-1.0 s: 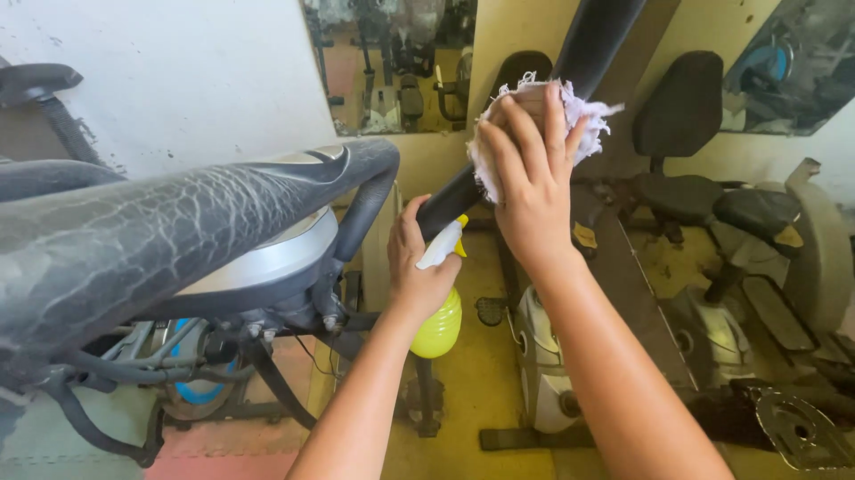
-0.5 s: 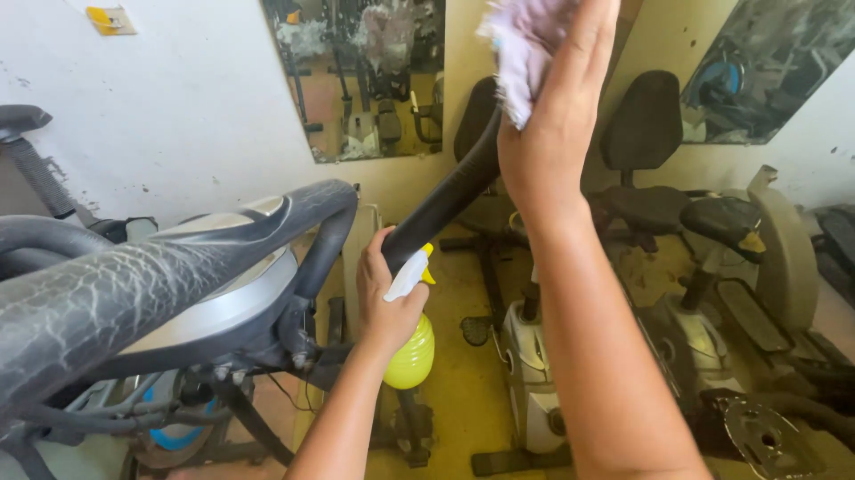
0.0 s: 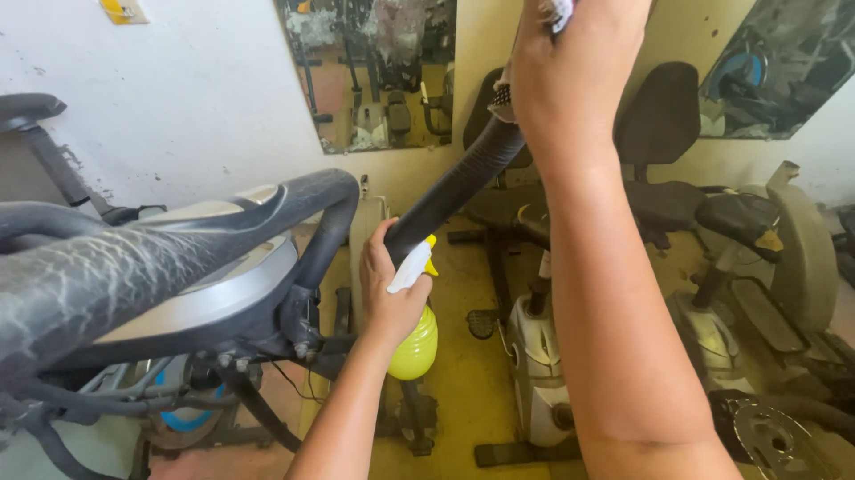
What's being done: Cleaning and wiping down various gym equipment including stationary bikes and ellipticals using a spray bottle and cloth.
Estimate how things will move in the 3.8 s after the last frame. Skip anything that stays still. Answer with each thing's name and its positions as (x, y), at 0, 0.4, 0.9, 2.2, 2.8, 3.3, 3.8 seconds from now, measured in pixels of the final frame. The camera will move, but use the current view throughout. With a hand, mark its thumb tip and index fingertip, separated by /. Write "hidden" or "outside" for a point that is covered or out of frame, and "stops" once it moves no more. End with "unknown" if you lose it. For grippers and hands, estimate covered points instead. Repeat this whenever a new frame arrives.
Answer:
yellow spray bottle with white nozzle: (413, 331) (410, 331) (410, 336) (398, 370) (370, 406) (371, 408) (362, 406)
frayed pale lilac cloth: (534, 47) (531, 144) (480, 186) (349, 256) (407, 313) (397, 275) (424, 269)
left hand: (419, 274)/(391, 222) (415, 273)/(385, 220) (424, 264)/(390, 220) (410, 316)/(381, 279) (380, 363)/(363, 312) (383, 363)/(375, 319) (379, 362)/(373, 318)
right hand: outside (539, 99)/(489, 96) (453, 196)/(515, 158) (356, 258)/(372, 238) (419, 311)/(420, 300) (420, 268)/(406, 260) (428, 261)/(418, 254)

